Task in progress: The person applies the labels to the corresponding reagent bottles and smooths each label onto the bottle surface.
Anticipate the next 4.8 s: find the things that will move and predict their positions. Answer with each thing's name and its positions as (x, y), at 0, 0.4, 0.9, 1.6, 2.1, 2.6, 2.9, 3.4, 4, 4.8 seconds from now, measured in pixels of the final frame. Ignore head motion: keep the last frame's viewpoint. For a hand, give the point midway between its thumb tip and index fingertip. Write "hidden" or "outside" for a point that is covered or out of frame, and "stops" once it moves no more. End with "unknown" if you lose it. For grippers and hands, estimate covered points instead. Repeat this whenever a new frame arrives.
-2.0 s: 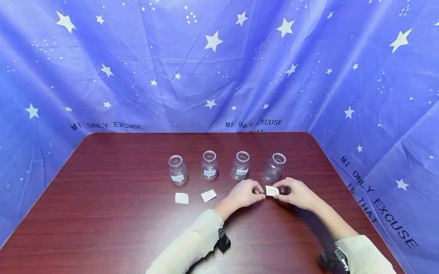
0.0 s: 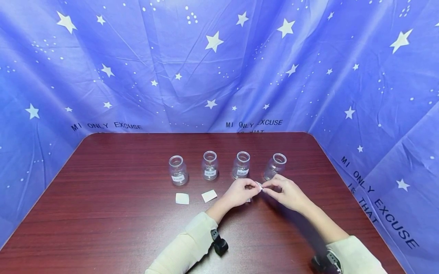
white adhesive label with writing: (261, 186) (261, 187) (262, 187) (265, 186) (267, 185) (271, 181) (275, 181) stops
pale label backing paper: (261, 186) (261, 187) (262, 187) (264, 186) (266, 186) (266, 186) (267, 187) (268, 190) (270, 194) (269, 195)
left hand: (264, 191) (264, 191) (265, 191) (265, 192) (265, 193) (264, 193) (264, 194) (267, 197) (267, 202) (266, 202)
right hand: (267, 191) (266, 190) (266, 190) (274, 186) (278, 184) (283, 182) (287, 181) stops

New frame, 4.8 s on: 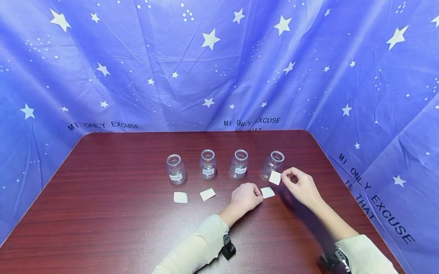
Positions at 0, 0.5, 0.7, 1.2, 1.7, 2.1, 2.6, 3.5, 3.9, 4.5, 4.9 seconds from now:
white adhesive label with writing: (275, 177) (272, 179) (270, 181) (265, 182) (263, 181) (262, 179) (261, 178) (262, 178) (267, 179) (273, 177) (274, 177)
left hand: (264, 200) (263, 194) (263, 191) (264, 185) (264, 182) (262, 180) (259, 180) (258, 179) (265, 179) (270, 179) (271, 177)
right hand: (287, 177) (284, 179) (282, 180) (276, 182) (271, 183) (269, 185) (267, 186) (274, 179) (277, 179) (284, 178) (285, 178)

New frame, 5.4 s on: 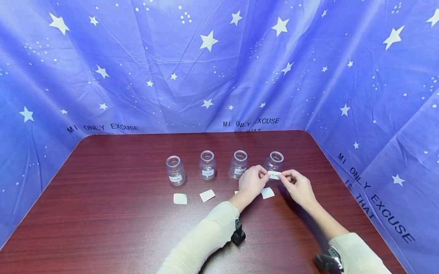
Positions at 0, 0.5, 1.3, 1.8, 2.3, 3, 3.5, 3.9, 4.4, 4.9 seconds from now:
left hand: (272, 175) (272, 174) (271, 173) (270, 173) (269, 168) (270, 168) (270, 166) (270, 165) (269, 169) (268, 168)
right hand: (284, 177) (285, 175) (284, 174) (284, 175) (284, 171) (283, 169) (285, 168) (284, 168) (281, 171) (285, 168)

